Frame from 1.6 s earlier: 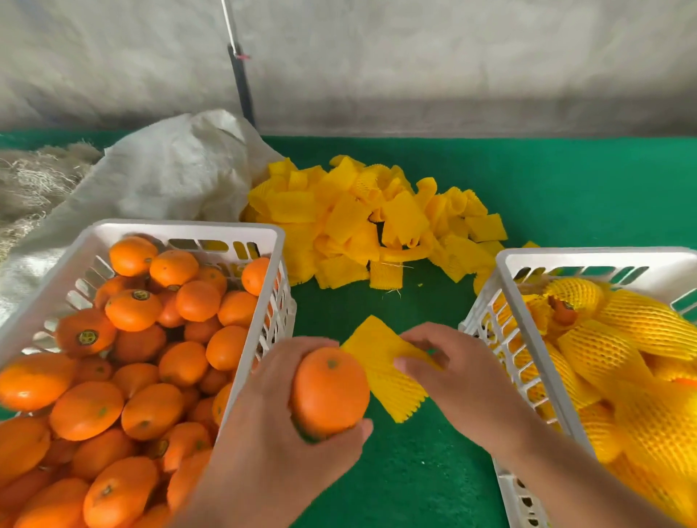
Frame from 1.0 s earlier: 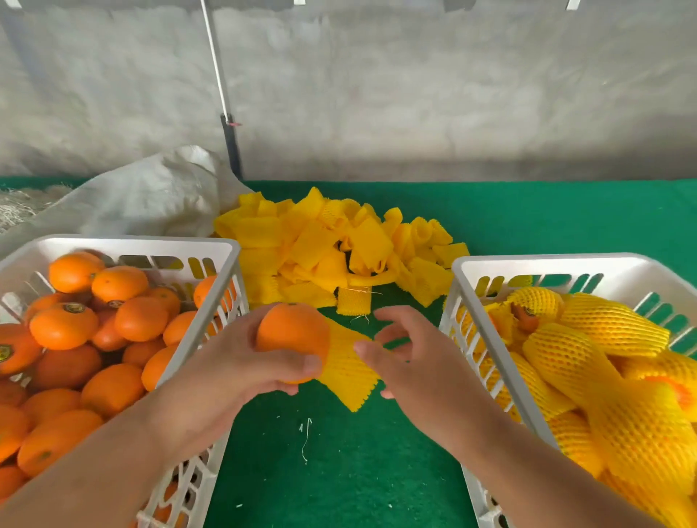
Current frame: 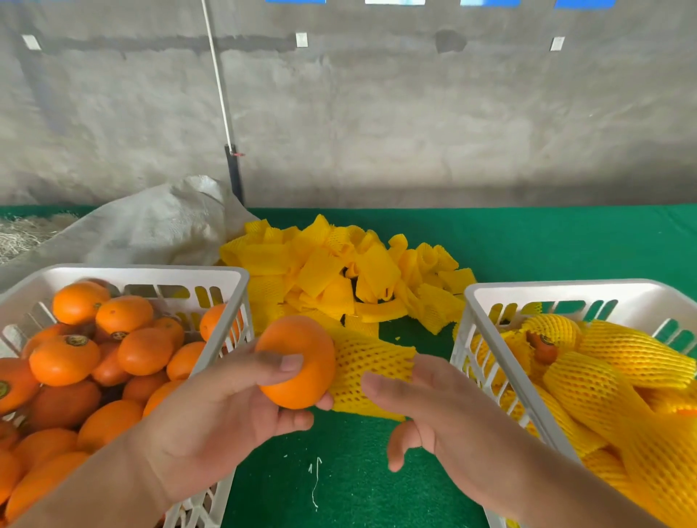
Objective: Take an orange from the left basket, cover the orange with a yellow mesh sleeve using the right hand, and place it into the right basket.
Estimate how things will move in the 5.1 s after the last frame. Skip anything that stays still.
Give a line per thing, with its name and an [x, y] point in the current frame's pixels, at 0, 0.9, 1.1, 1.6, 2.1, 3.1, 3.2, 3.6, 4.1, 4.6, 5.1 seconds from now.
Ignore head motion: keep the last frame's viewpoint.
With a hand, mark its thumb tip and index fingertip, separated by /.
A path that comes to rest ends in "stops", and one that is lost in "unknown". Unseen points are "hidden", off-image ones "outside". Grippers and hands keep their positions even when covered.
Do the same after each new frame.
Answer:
orange: [295, 361] [299, 380] [305, 374] [337, 372] [360, 373] [361, 380] [357, 379] [362, 378] [353, 408] [368, 415] [524, 352]
yellow mesh sleeve: [368, 373] [357, 380] [358, 381] [373, 379] [370, 372] [371, 376] [368, 374] [366, 373] [357, 412] [367, 425] [524, 349]
left hand: [305, 370]/[333, 345] [329, 385]/[311, 349] [327, 391]/[321, 336] [335, 403]/[313, 353] [328, 346]/[318, 349] [319, 360]/[313, 388] [313, 352]/[306, 381] [370, 467]/[351, 328] [361, 450]/[351, 362] [305, 344]/[319, 339] [294, 404]/[302, 395]
right hand: [365, 370]/[339, 350] [333, 415]/[321, 365] [333, 407]/[328, 383] [365, 387]/[329, 365] [328, 433]/[332, 395] [355, 426]/[351, 364] [347, 420]/[352, 358] [353, 406]/[362, 350] [323, 460]/[337, 338] [367, 382]/[371, 345] [513, 318]/[554, 318]

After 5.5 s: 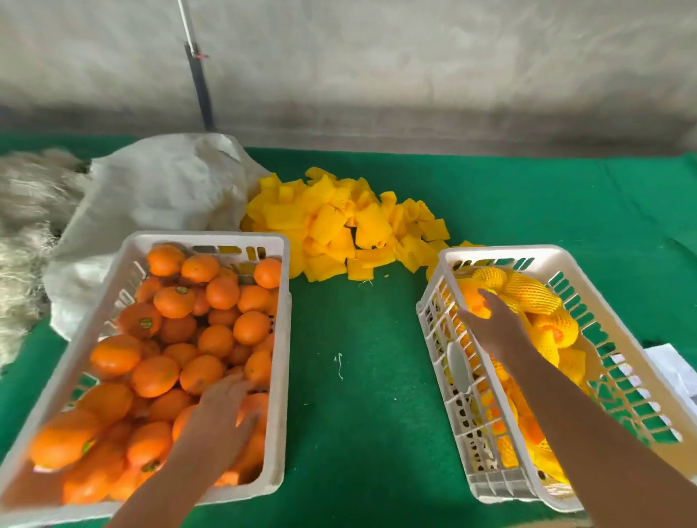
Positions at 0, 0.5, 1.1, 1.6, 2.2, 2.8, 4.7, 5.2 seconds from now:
orange: [139, 320] [139, 320] [143, 320] [146, 320] [271, 302] [317, 289] [362, 473] [291, 351]
yellow mesh sleeve: [372, 225] [372, 225] [372, 225] [372, 225] [372, 225] [366, 227] [370, 351] [373, 370]
left hand: [257, 403]/[253, 376] [186, 377]/[176, 355] [138, 330]/[143, 300] [145, 337]/[138, 308] [252, 281]/[261, 276] [330, 258]/[319, 266] [402, 497]/[389, 392] [287, 345]/[305, 332]
right hand: [457, 306]/[478, 286] [427, 348]/[445, 318] [422, 352]/[439, 321] [423, 339]/[440, 318] [372, 256]/[380, 244] [373, 239]/[377, 234] [386, 377]/[384, 389] unknown

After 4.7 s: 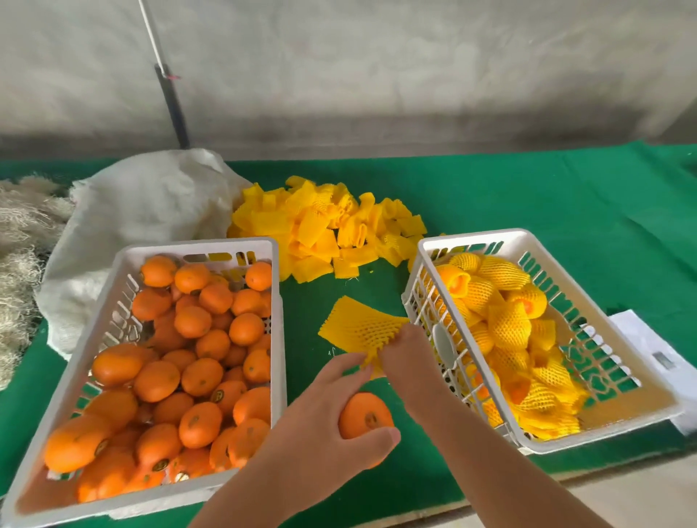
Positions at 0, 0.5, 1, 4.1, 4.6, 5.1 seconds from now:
orange: [365, 425] [296, 329] [300, 335] [345, 337] [345, 350] [329, 321]
yellow mesh sleeve: [363, 331] [368, 345] [373, 362] hidden [380, 353] [360, 321]
left hand: [400, 431]/[383, 355] [290, 319]/[305, 310] [295, 332]/[300, 306] [327, 338]/[341, 313] [309, 330]/[326, 317] [301, 300]/[321, 297]

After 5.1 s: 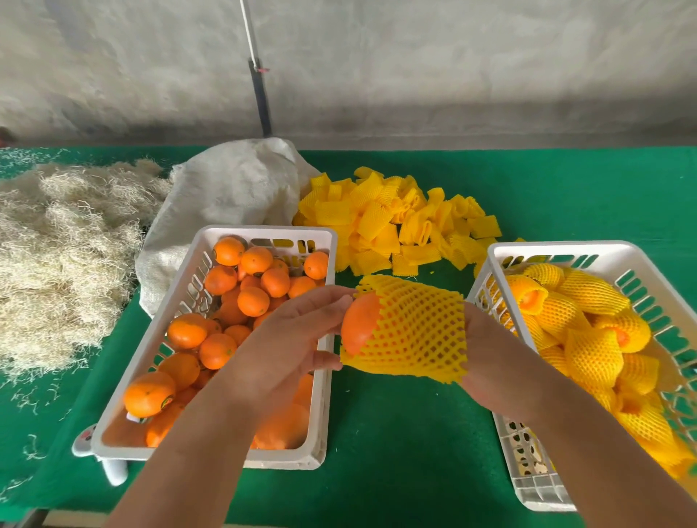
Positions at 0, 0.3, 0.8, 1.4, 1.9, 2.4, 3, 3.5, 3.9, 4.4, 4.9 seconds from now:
orange: [372, 326] [360, 314] [366, 300] [379, 314] [388, 308] [407, 308] [398, 313] [429, 351] [552, 336] [550, 344] hidden
yellow mesh sleeve: [407, 329] [388, 319] [389, 300] [400, 312] [396, 305] [414, 301] [398, 311] [429, 349] [552, 334] [550, 344] hidden
left hand: [346, 299]/[368, 298] [337, 292]/[360, 296] [326, 265]/[348, 280] [330, 272]/[348, 292] [334, 274]/[354, 280] [361, 302]/[375, 299] [419, 311]/[386, 284] [456, 372]/[425, 327] [332, 355]/[313, 338] [321, 370]/[327, 388] [318, 370]/[318, 398]
right hand: [404, 333]/[385, 328] [422, 294]/[369, 289] [379, 299]/[370, 261] [391, 316]/[389, 288] [389, 313]/[391, 285] [399, 309]/[429, 265] [403, 359]/[442, 252] [449, 328]/[443, 320] [584, 313]/[581, 316] [563, 319]/[579, 323] [514, 316]/[521, 302]

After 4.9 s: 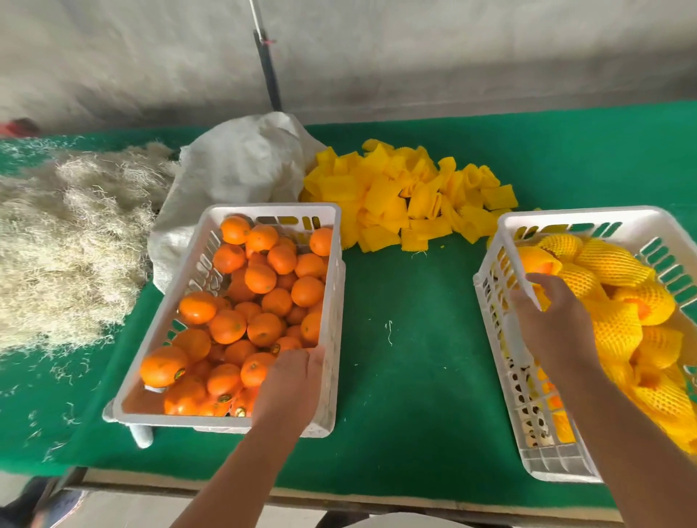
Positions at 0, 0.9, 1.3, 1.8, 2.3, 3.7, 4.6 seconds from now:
orange: [197, 307] [206, 295] [210, 288] [290, 274] [341, 260] [359, 273] [328, 314]
yellow mesh sleeve: [430, 228] [430, 228] [430, 228] [430, 228] [430, 228] [408, 278] [395, 300]
left hand: [319, 344]/[321, 370] [195, 317]/[207, 293] [220, 290]/[211, 268] [284, 257]/[292, 259] [368, 264]/[337, 250] [389, 285]/[365, 262] [349, 317]/[350, 293]
right hand: [519, 288]/[527, 273] [358, 309]/[357, 301] [366, 312]/[365, 304] [381, 281]/[377, 276] [408, 256]/[405, 254] [422, 289]/[411, 280] [395, 314]/[388, 315]

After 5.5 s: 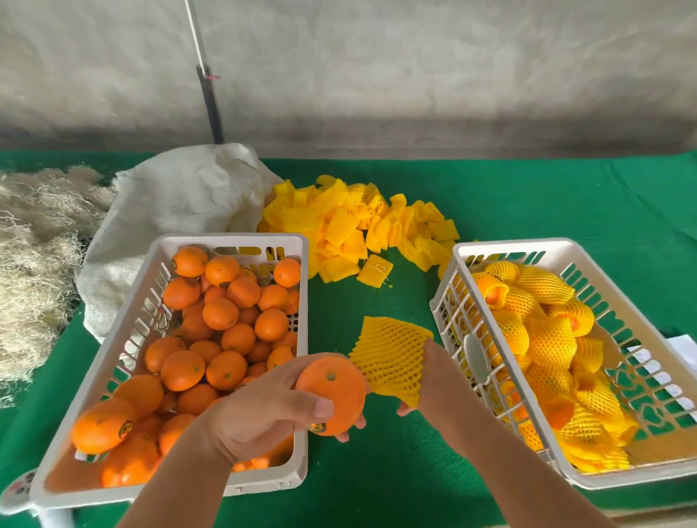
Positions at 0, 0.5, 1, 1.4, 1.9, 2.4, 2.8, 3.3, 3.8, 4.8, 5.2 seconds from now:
orange: [330, 394] [325, 374] [320, 355] [329, 326] [352, 344] [355, 355] [360, 367] [376, 384] [367, 406] [349, 393] [353, 389]
yellow mesh sleeve: hidden hidden [404, 357] [400, 366] [405, 369] [404, 372] [400, 386] [400, 396] [376, 412] [359, 394] [364, 389]

